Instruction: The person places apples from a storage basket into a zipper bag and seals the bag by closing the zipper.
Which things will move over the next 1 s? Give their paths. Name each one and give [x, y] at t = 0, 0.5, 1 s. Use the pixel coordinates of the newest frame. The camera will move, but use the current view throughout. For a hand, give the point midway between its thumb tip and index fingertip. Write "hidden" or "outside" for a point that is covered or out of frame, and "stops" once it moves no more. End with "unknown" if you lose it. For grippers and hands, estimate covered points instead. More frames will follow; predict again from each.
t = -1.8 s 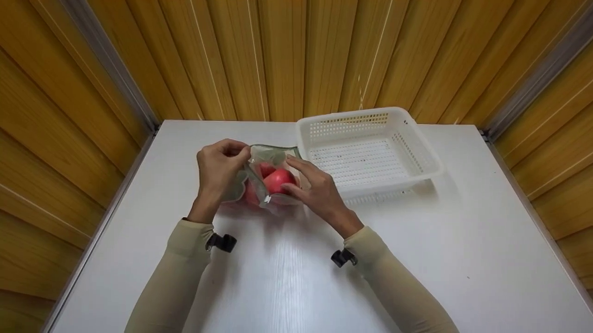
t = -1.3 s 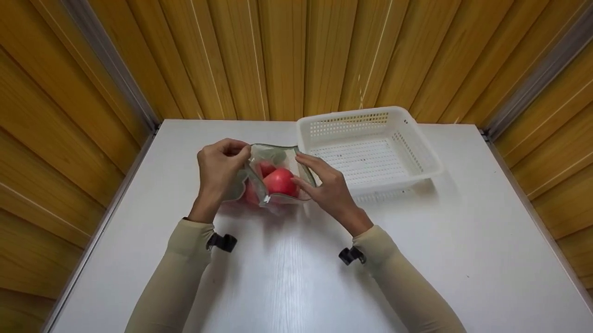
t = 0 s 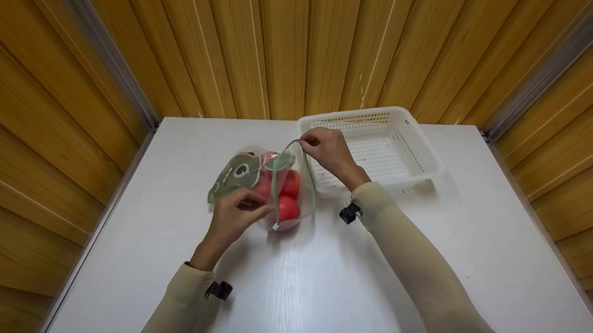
left hand: [274, 208] [281, 228] [251, 200]
right hand: [306, 145] [308, 145] [320, 141]

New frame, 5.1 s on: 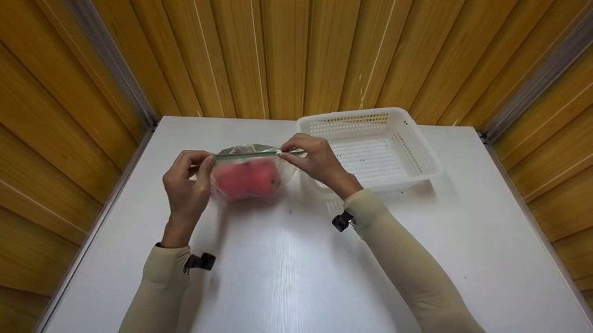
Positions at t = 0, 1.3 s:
clear zipper bag with green print: [251, 173] [237, 176]
left hand: [218, 160] [184, 159]
right hand: [285, 156] [299, 162]

